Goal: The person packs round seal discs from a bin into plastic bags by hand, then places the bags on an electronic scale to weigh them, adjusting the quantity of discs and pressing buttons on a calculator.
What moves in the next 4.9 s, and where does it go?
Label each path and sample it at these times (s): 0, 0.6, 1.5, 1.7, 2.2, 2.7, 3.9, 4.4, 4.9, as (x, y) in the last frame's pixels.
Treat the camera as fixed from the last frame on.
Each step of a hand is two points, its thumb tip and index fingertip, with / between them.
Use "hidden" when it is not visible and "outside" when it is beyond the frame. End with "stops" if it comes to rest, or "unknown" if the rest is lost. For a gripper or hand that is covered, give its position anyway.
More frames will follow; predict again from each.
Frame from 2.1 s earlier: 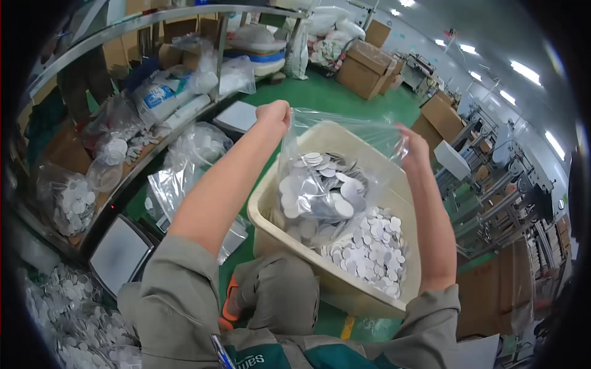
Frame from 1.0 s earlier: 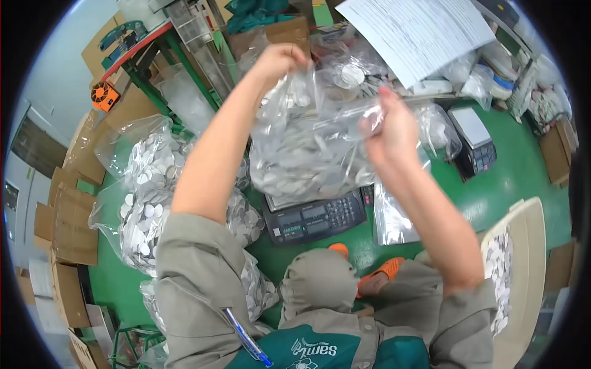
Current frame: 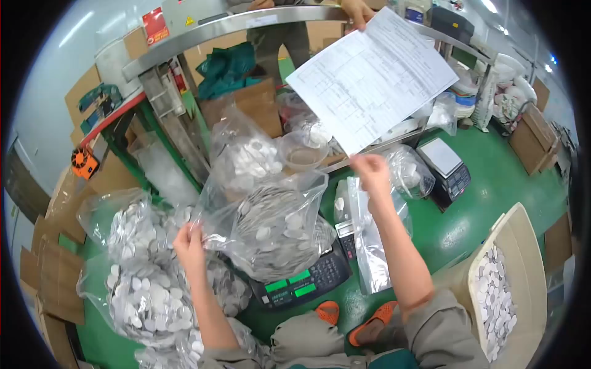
clear plastic bag of seal discs: (272, 226) (281, 229) (273, 229) (269, 234) (276, 222) (272, 243) (275, 234) (278, 233) (282, 229)
printed paper sheet: (371, 79) (384, 110) (306, 153) stops
left hand: (196, 224)/(201, 224) (193, 229)/(196, 226) (188, 244)/(190, 240) (186, 255)/(182, 249) (212, 226)/(211, 217) (204, 247)/(209, 238) (237, 239)/(248, 234) (236, 237)/(245, 232) (209, 192)/(205, 175)
right hand: (355, 158)/(363, 160) (412, 128)/(411, 127) (326, 149)/(329, 148) (336, 140)/(344, 140) (282, 222)/(278, 206) (319, 212)/(327, 211) (318, 224)/(316, 226) (320, 229)/(319, 228) (302, 156)/(310, 146)

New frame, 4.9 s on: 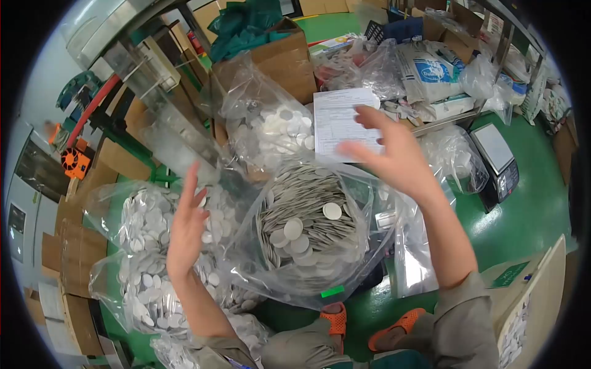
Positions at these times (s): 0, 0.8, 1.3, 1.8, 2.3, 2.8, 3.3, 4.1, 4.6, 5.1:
handful of white seal discs: hidden hidden hidden hidden (510, 318) (530, 336) hidden (333, 172) (301, 237) (301, 237)

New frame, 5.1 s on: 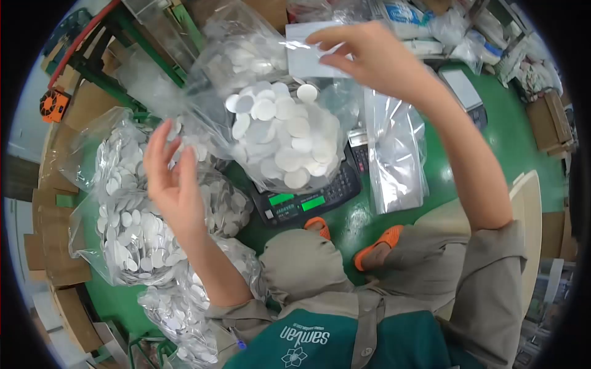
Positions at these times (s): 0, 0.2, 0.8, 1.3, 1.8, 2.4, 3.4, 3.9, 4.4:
handful of white seal discs: hidden hidden hidden hidden (464, 255) (465, 250) (522, 267) (539, 212) (336, 36)
left hand: (187, 149)/(167, 124) (198, 175)/(165, 151) (242, 194)/(233, 176) (289, 180)/(286, 172) (265, 171)/(259, 153) (253, 173)/(248, 159) (212, 193)/(199, 178) (272, 209)/(236, 184) (307, 219)/(298, 199)
right hand: (326, 58)/(313, 43) (392, 82)/(385, 69) (555, 170)/(559, 163) (469, 261)/(476, 264) (470, 268)/(466, 262) (467, 261)/(465, 263) (525, 273)/(525, 267) (545, 219)/(539, 208) (360, 25)/(350, 25)

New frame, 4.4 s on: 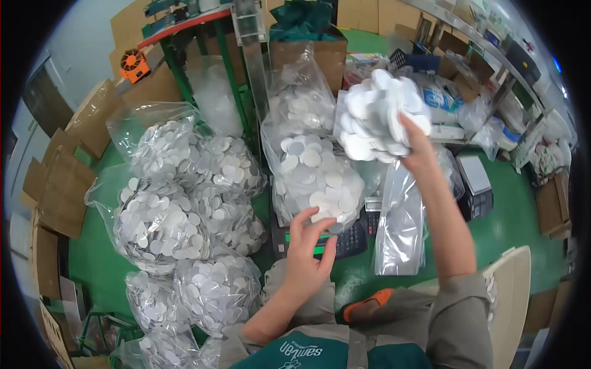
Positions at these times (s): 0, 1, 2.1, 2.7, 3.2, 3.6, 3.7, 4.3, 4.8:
handful of white seal discs: (381, 116) (319, 173) (319, 173) (319, 173) (319, 173) (319, 173) (319, 173) (319, 173) hidden
left hand: (331, 240)/(331, 222) (319, 235)/(322, 227) (301, 222)/(268, 198) (276, 215)/(253, 203) (275, 214)/(248, 204) (280, 218)/(265, 206) (277, 217)/(262, 204) (267, 219)/(254, 204) unknown
right hand: (399, 112)/(393, 109) (337, 132)/(337, 124) (382, 158)/(392, 154) (416, 142)/(422, 129) (453, 188)/(454, 178) (435, 188)/(437, 175) (429, 188)/(430, 176) (499, 228)/(501, 221) unknown

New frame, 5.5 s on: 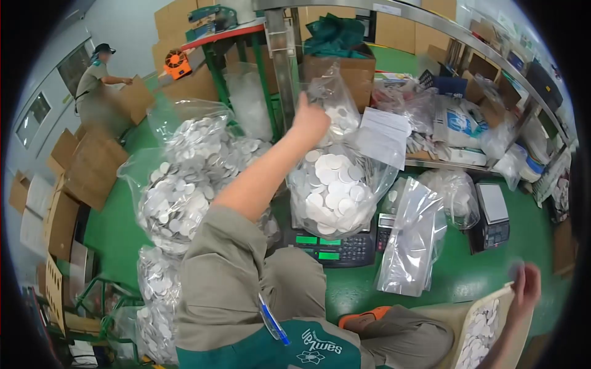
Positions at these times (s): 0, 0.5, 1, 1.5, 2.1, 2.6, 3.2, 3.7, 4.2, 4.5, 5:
clear plastic bag of seal discs: (332, 189) (332, 191) (215, 216) (119, 273) (185, 288) hidden hidden hidden hidden hidden hidden
empty clear plastic bag: hidden hidden hidden hidden (412, 242) (412, 242) (413, 242) (453, 238) (483, 244) (477, 260) (446, 325)
left hand: (315, 126)/(314, 122) (316, 169)/(282, 144) (119, 158)/(116, 153) (52, 215)/(51, 208) (85, 206)/(80, 195) (405, 257)/(406, 254) (397, 270)/(397, 266) (504, 194)/(496, 192) (543, 191)/(534, 181) (538, 213)/(531, 203) (518, 294)/(506, 290)
right hand: (518, 273)/(518, 271) (379, 157)/(393, 127) (323, 68)/(311, 62) (130, 202)/(130, 204) (315, 216)/(312, 202) (459, 366)/(468, 362) (458, 365)/(464, 361) (472, 344)/(496, 336) (556, 255)/(547, 244) (525, 276)/(521, 274) (502, 296)/(502, 301)

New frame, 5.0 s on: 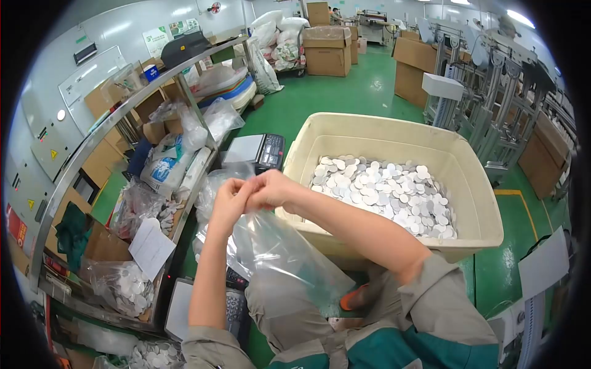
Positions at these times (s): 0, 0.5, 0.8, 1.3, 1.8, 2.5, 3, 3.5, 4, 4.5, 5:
empty clear plastic bag: (282, 254) (312, 149) (353, 152) (382, 124) (365, 160) (376, 165) (369, 149) (340, 167) (341, 155) stops
left hand: (251, 178)/(251, 190) (235, 82)/(238, 79) (355, 59)/(355, 59) (333, 113)/(324, 110) (302, 157)/(308, 156) (361, 151)/(357, 122) (340, 131)/(352, 119) (330, 144)/(334, 131) (332, 132)/(321, 117) (325, 130)/(321, 111) (324, 132)/(321, 115)
right hand: (241, 205)/(253, 200) (384, 88)/(389, 89) (429, 130)/(441, 106) (418, 80)/(419, 81) (416, 142)/(413, 144) (409, 108)/(394, 99) (415, 102)/(410, 106) (438, 222)/(453, 220) (413, 221)/(426, 218) (408, 220)/(417, 219) (398, 224)/(410, 231)

